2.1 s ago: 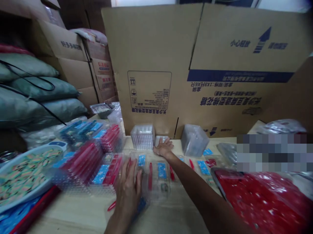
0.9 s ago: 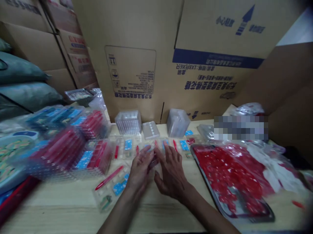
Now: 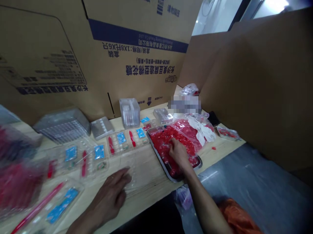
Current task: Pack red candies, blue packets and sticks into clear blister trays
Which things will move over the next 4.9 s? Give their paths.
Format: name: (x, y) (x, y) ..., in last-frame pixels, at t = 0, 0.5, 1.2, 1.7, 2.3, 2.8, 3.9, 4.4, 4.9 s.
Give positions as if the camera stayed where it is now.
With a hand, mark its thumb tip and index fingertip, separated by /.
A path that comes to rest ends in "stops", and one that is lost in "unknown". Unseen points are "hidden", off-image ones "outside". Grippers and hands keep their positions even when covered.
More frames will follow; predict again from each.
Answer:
clear blister lid: (128, 174) (116, 186) stops
handful of red candies: (172, 144) (135, 158) (115, 166) (128, 163) (128, 165) (129, 165) hidden hidden hidden
left hand: (124, 191)/(132, 180) (137, 158)/(138, 156) (114, 164)/(113, 161) (130, 164)/(130, 157) (128, 165)/(131, 160) (128, 165)/(129, 161) (124, 174)/(126, 170) (125, 177)/(127, 172) (122, 173)/(125, 171)
right hand: (173, 146)/(169, 142) (140, 164)/(133, 157) (139, 164)/(136, 159) (132, 166)/(128, 165) (132, 167)/(130, 167) (133, 165)/(131, 167) unknown

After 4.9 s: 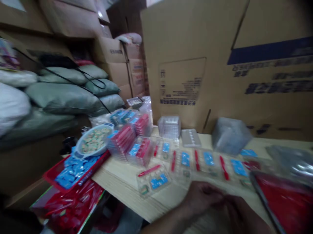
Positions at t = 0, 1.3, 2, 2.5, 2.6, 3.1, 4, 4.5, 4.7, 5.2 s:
handful of red candies: hidden (238, 211) (228, 196) (230, 192) (230, 192) (230, 190) (224, 200) (216, 188) (224, 194) (236, 198)
left hand: (223, 195)/(220, 195) (223, 185)/(232, 185) (231, 194)/(233, 191) (234, 192)/(231, 186) (234, 192)/(230, 187) (230, 194)/(228, 187) (226, 207)/(234, 207) (218, 187)/(222, 187) (225, 194)/(233, 199) (237, 202)/(243, 198)
right hand: (227, 203)/(221, 199) (246, 217)/(240, 196) (264, 201)/(257, 190) (234, 201)/(232, 199) (234, 201)/(232, 199) (232, 199)/(231, 197) (229, 210)/(226, 205) (248, 222)/(237, 210) (241, 226)/(228, 211) (249, 218)/(242, 195)

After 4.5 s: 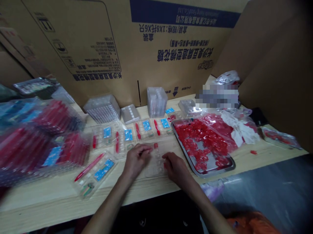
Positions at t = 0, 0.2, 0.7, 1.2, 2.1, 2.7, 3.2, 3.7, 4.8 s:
handful of red candies: (148, 151) (156, 151) (161, 150) (157, 150) (157, 151) (158, 152) (157, 147) (156, 150) (156, 154)
left hand: (149, 150)/(152, 148) (157, 151)/(161, 152) (161, 153)/(164, 147) (160, 152)/(159, 145) (156, 155)/(159, 149) (159, 156)/(158, 153) (157, 151)/(161, 151) (159, 155)/(163, 156) (157, 156)/(157, 150)
right hand: (169, 160)/(163, 157) (167, 165)/(160, 161) (169, 157)/(164, 146) (161, 154)/(162, 154) (160, 156)/(159, 155) (160, 157)/(159, 155) (171, 169)/(165, 167) (170, 164)/(166, 165) (159, 157)/(157, 153)

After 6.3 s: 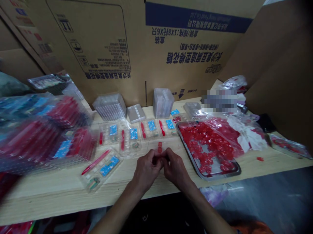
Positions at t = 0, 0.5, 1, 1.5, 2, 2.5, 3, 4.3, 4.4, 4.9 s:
handful of red candies: hidden hidden (197, 145) (176, 147) (163, 153) (162, 155) (162, 155) (162, 160) stops
left hand: (161, 160)/(163, 158) (154, 155)/(154, 154) (162, 163)/(166, 166) (167, 152)/(168, 148) (161, 151)/(160, 147) (163, 154)/(162, 148) (163, 155)/(163, 149) (162, 164)/(168, 164) (163, 165)/(169, 165) (162, 168)/(168, 165)
right hand: (163, 159)/(162, 160) (186, 149)/(181, 141) (200, 153)/(195, 145) (180, 150)/(177, 146) (168, 153)/(165, 151) (162, 155)/(163, 155) (164, 156)/(164, 155) (169, 159)/(166, 157) stops

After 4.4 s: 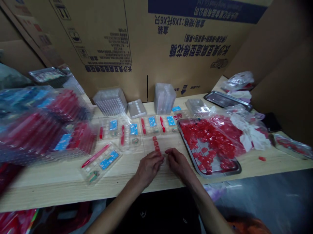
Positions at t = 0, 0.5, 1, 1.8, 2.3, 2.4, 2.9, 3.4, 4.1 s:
clear blister lid: (156, 150) (156, 151) (158, 153) (162, 168) (163, 171) (154, 171) (116, 173) (108, 174) (108, 173)
blister tray with red stick and blue packet: (101, 163) (101, 163) (101, 163) (101, 163) (110, 174) (109, 177) (116, 177) (109, 176) (110, 175)
handful of red candies: (156, 144) (156, 144) (156, 144) (160, 162) (158, 165) (145, 165) (111, 167) (99, 168) (103, 168)
handful of red candies: (161, 156) (160, 157) (162, 160) (159, 172) (156, 182) (156, 184) hidden hidden hidden
left hand: (162, 161)/(168, 161) (161, 164)/(167, 161) (128, 181)/(134, 170) (123, 185)/(128, 174) (112, 196)/(112, 179) (112, 196)/(112, 178) (98, 179)/(100, 166) (93, 179)/(93, 168) (101, 182)/(96, 165)
right hand: (169, 156)/(165, 154) (169, 157)/(165, 154) (209, 144)/(205, 136) (164, 191)/(159, 178) (168, 185)/(162, 172) (153, 179)/(152, 165) (126, 178)/(122, 164) (115, 186)/(108, 171) (116, 182)/(111, 168)

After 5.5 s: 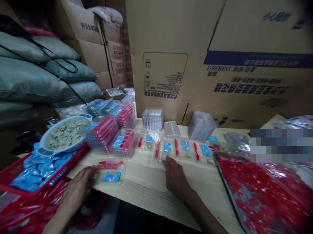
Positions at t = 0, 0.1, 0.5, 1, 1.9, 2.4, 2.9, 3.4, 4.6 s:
clear blister lid: hidden hidden (165, 148) (179, 164) (203, 185) (204, 185) (206, 184) stops
handful of red candies: hidden hidden hidden hidden hidden hidden hidden (188, 166) (196, 176)
right hand: (170, 174)/(164, 162) (167, 167)/(162, 158) (160, 144)/(160, 136) (189, 155)/(184, 155) (239, 189)/(231, 178) unknown

